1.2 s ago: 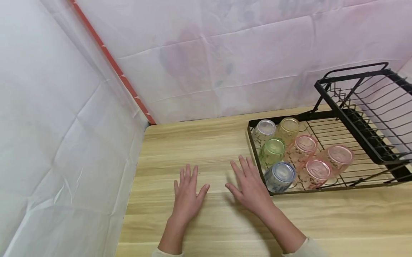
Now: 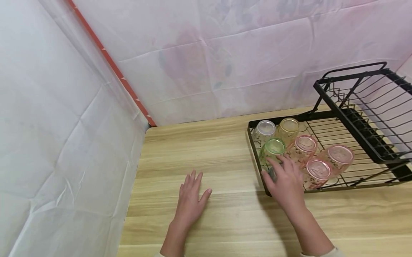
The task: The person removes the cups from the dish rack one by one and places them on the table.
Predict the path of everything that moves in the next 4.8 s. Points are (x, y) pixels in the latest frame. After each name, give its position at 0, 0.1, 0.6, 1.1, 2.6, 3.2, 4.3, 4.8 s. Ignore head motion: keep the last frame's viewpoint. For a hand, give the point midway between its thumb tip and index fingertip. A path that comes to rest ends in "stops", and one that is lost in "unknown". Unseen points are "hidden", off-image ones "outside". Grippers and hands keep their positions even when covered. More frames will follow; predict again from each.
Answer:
blue translucent cup: (278, 176) (278, 177) (275, 177) (276, 172) (253, 182) (241, 188) (222, 188) (207, 182)
left hand: (212, 183) (213, 184) (216, 185) (217, 185) (229, 187) (231, 184) (226, 182) (218, 180)
right hand: (274, 168) (276, 170) (280, 169) (286, 166) (266, 175) (252, 178) (235, 189) (245, 181)

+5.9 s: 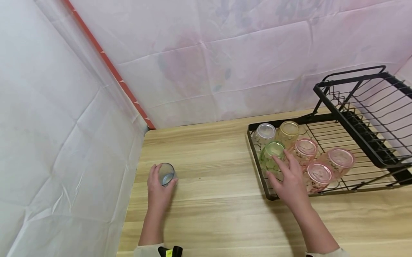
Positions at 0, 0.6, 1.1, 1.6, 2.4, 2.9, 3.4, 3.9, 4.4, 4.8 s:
blue translucent cup: (166, 176) (156, 172) (154, 170) (152, 171) stops
green translucent cup: (272, 154) (272, 155) (272, 155) (274, 156) (279, 161) (266, 175) (249, 185) (237, 190) (234, 191) (233, 192)
left hand: (173, 173) (162, 169) (159, 168) (158, 168) (173, 180) (212, 187) (226, 187) (231, 189) stops
right hand: (279, 166) (275, 157) (274, 152) (279, 152) (299, 156) (288, 166) (266, 176) (254, 182) (250, 186) (248, 186)

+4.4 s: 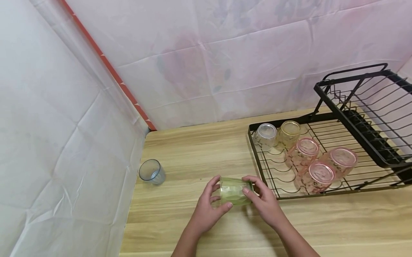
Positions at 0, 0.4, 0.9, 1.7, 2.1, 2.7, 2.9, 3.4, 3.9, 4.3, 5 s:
green translucent cup: (234, 191) (233, 192) (221, 193) (193, 187) (174, 187) (162, 186) stops
pink translucent cup: (317, 176) (317, 176) (317, 176) (317, 176) (317, 176) (315, 175) (314, 174) (311, 174) (307, 175) (298, 172) (268, 183)
left hand: (232, 190) (232, 191) (229, 190) (207, 185) (186, 183) (173, 183) (173, 183) (174, 184) (174, 183) (186, 184) (216, 189)
right hand: (251, 187) (249, 187) (252, 184) (287, 169) (310, 162) (314, 162) (317, 165) (318, 167) (317, 164) (315, 163) (285, 172)

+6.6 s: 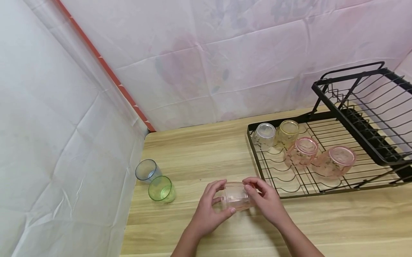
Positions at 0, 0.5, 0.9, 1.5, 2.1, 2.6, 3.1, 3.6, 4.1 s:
pink translucent cup: (237, 196) (220, 196) (209, 188) (197, 180) (188, 172) (185, 169) stops
pink translucent cup: (335, 161) (335, 161) (335, 161) (335, 161) (335, 161) (335, 161) (334, 162) (330, 164) (329, 170)
left hand: (238, 197) (234, 198) (223, 192) (210, 181) (199, 171) (198, 167) (197, 164) (196, 165) (202, 170)
right hand: (252, 186) (254, 185) (261, 182) (290, 172) (323, 164) (340, 161) (338, 158) (341, 154) (343, 158)

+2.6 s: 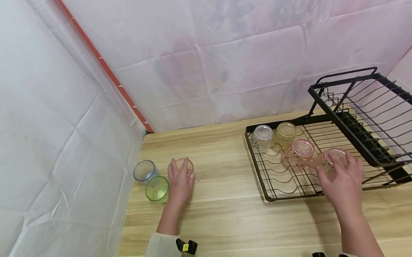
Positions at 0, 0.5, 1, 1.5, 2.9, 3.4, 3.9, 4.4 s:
pink translucent cup: (331, 161) (330, 162) (325, 164) (325, 168) (275, 183) (252, 193) (248, 198) (230, 197)
left hand: (196, 168) (196, 165) (195, 166) (201, 171) (240, 194) (247, 198) (247, 197) (243, 202)
right hand: (336, 163) (334, 159) (336, 156) (338, 159) (290, 175) (267, 184) (262, 188) (262, 188)

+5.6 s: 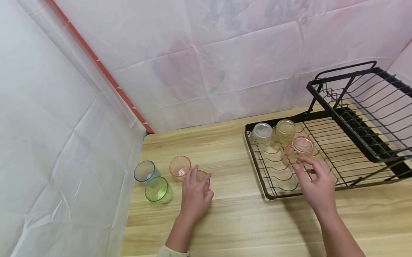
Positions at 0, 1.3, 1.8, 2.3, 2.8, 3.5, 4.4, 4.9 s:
pink translucent cup: (199, 182) (193, 176) (191, 173) (190, 169) (188, 165) stops
left hand: (215, 185) (209, 177) (207, 173) (204, 169) (203, 165) stops
right hand: (306, 165) (312, 151) (303, 147) (304, 142) (301, 142) (300, 143) (300, 142) (304, 144)

